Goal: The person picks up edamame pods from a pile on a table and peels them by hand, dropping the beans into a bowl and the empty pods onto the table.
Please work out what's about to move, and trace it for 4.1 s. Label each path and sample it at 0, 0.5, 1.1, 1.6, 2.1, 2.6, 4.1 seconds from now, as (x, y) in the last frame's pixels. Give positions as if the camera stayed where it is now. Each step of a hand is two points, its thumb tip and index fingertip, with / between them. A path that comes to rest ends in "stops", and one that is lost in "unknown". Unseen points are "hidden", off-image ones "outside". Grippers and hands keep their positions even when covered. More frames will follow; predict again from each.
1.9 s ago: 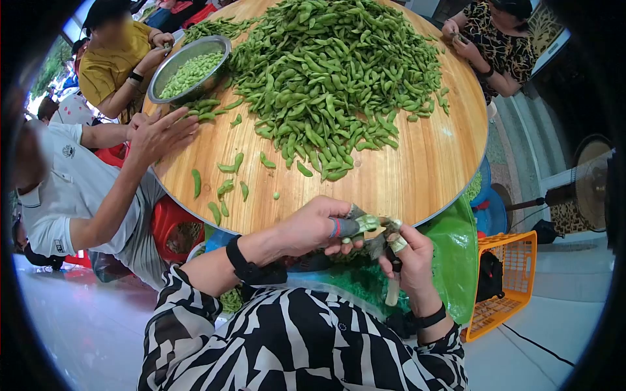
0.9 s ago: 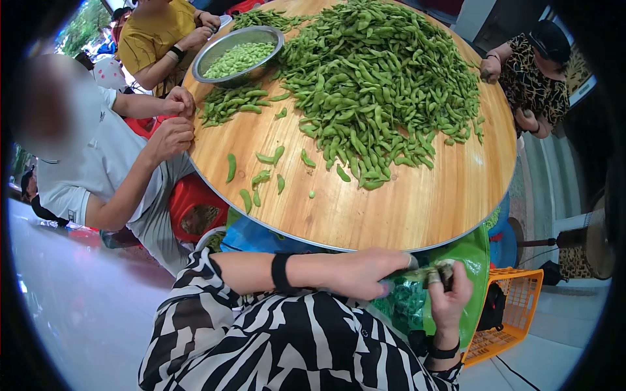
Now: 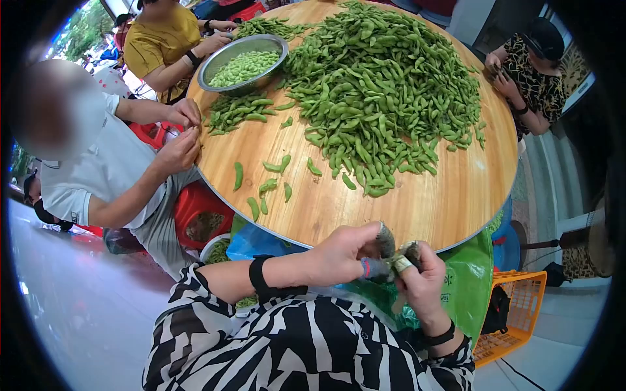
small knife with pale handle: (404, 288) (403, 293) (406, 292) (409, 290) (398, 285) (401, 285) (417, 265)
handful of edamame pods: (269, 185) (305, 177) (331, 142) hidden hidden hidden hidden
green edamame pod: hidden hidden hidden hidden (399, 228) (400, 231) (401, 254)
left hand: (382, 270)/(386, 254) (310, 184)/(313, 171) (329, 146)/(324, 136) (342, 180)/(345, 177) (392, 227)/(396, 220) (395, 228)/(400, 222) (390, 252)/(394, 251)
right hand: (399, 259)/(399, 256) (400, 258)/(393, 254) (415, 255)/(401, 248) (416, 254)/(401, 233) (413, 244)/(399, 221) (410, 247)/(397, 225) (405, 264)/(415, 244)

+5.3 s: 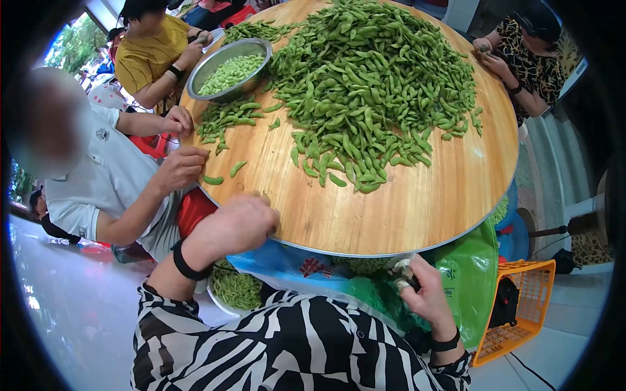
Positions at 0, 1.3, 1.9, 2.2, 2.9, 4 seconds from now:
small knife with pale handle: (412, 282) (403, 294) (404, 295) (405, 293) (399, 291) (420, 295)
green edamame pod: hidden hidden hidden hidden (398, 233) (422, 253)
left hand: (265, 230)/(275, 220) (275, 162)/(276, 156) (295, 157)/(303, 149) (294, 168)/(303, 156) (388, 240)/(397, 229) (417, 255)/(416, 256)
right hand: (405, 284)/(400, 270) (415, 258)/(397, 247) (416, 258)/(398, 248) (415, 257)/(398, 245) (413, 252)/(400, 223) (427, 259)/(425, 245)

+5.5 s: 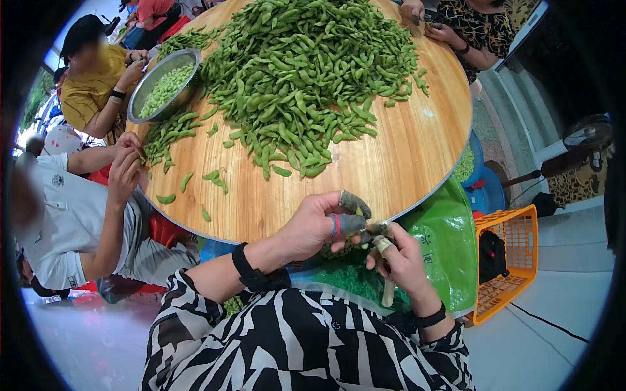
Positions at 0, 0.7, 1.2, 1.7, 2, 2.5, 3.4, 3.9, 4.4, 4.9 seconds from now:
small knife with pale handle: (388, 280) (376, 280) (377, 280) (372, 247) (376, 243) (374, 271) (365, 270) stops
green edamame pod: (373, 229) (361, 225) (361, 228) (358, 231) (303, 210) hidden hidden hidden hidden hidden
green edamame pod: hidden hidden hidden hidden hidden hidden (347, 206) (352, 207) (338, 214) (345, 220)
left hand: (361, 223)/(368, 214) (354, 229)/(353, 208) (352, 228)/(352, 209) (356, 234)/(360, 215) (288, 225)/(299, 210) (263, 168)/(260, 157) (337, 211)/(335, 195) (337, 213)/(337, 198) (337, 224)/(341, 206) (336, 205)/(338, 211)
right hand: (379, 244)/(370, 234) (373, 239)/(360, 218) (370, 243)/(357, 221) (360, 252)/(359, 229) (368, 246)/(365, 237) (385, 228)/(366, 222) (364, 229)/(345, 200) (365, 223)/(348, 203) (364, 225)/(345, 205) (362, 228)/(345, 222)

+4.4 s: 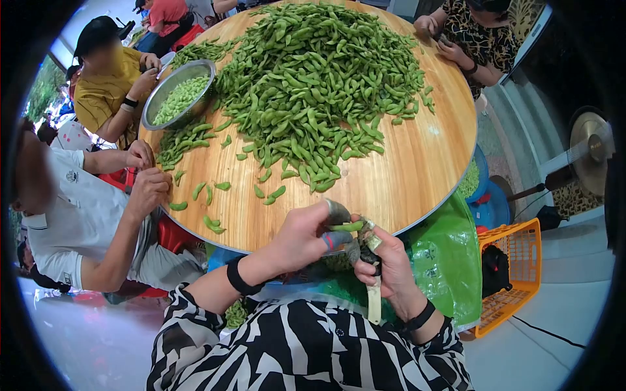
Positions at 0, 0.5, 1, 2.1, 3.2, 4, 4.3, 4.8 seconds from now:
small knife with pale handle: (374, 285) (373, 282) (377, 247) (372, 270) hidden (379, 288) (371, 285) (352, 270)
green edamame pod: (346, 227) (352, 232) (353, 248) hidden hidden hidden hidden hidden
green edamame pod: (258, 192) (258, 192) (258, 192) (258, 192) (258, 192) (258, 192) (287, 205) (348, 231)
left hand: (345, 237)/(349, 220) (344, 218)/(346, 224) (346, 251)/(359, 243) (348, 267)/(353, 240) (360, 272)/(366, 255) (228, 205)/(236, 190) (256, 200)/(257, 193) (333, 240)/(341, 224)
right hand: (370, 238)/(353, 219) (368, 240)/(352, 235) (360, 245)/(370, 234) (362, 270)/(361, 260) (383, 265)/(381, 249) (381, 244)/(368, 242) (381, 246)/(363, 243) (351, 240)/(336, 228)

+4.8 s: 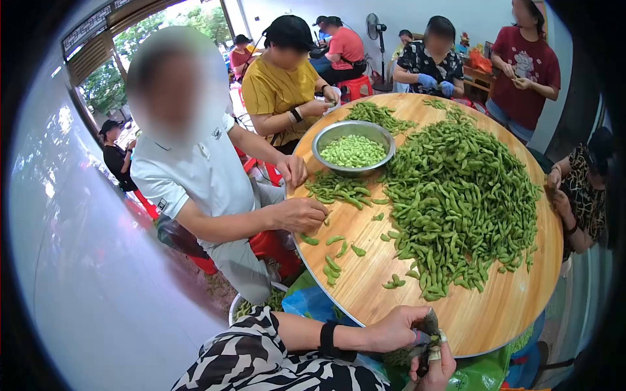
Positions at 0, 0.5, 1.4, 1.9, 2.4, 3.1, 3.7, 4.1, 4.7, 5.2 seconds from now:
small knife with pale handle: (423, 367) (428, 362) (422, 381) (426, 381) (430, 383) (418, 384) (423, 389) (418, 384) (422, 376) (423, 380)
green edamame pod: (431, 338) (435, 344) (436, 347) (438, 343) (432, 350) (426, 354) hidden hidden hidden hidden
green edamame pod: (398, 282) (398, 282) (398, 282) (398, 282) (398, 282) (398, 282) (398, 282) (403, 288) (430, 335) (428, 343)
left hand: (423, 340)/(435, 332) (436, 340)/(439, 331) (426, 346)/(435, 329) (434, 341)/(439, 321) (428, 344)/(437, 327) (413, 356)/(430, 345) (386, 283)/(388, 275) (401, 298)/(403, 289) (429, 335)/(435, 319) (427, 338)/(433, 320)
right hand: (438, 346)/(431, 333) (440, 352)/(432, 343) (438, 357)/(431, 344) (439, 357)/(438, 337) (438, 356)/(433, 341) (423, 361)/(425, 357) (428, 364)/(426, 360) (436, 358)/(425, 347) (434, 350)/(433, 329) (432, 352)/(430, 333)

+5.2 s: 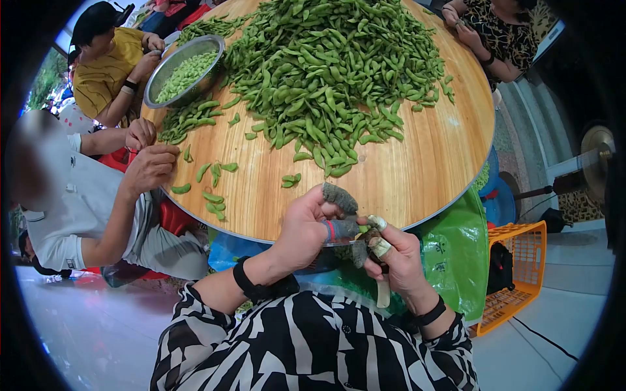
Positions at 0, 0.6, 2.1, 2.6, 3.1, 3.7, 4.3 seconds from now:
small knife with pale handle: (383, 279) (395, 281) (391, 281) (381, 282) (387, 281) (392, 248) (405, 261)
green edamame pod: hidden hidden (243, 181) (361, 229) (370, 230) (379, 244) hidden
left hand: (354, 227)/(350, 201) (307, 207)/(311, 195) (244, 188)/(247, 176) (353, 237)/(355, 211) (360, 235)/(354, 204) (369, 244)/(375, 218) (220, 213)/(225, 201)
right hand: (374, 240)/(357, 218) (396, 244)/(387, 230) (381, 248)/(371, 236) (378, 244)/(363, 217) (379, 246)/(365, 222) (381, 256)/(375, 240) (393, 260)/(392, 256)

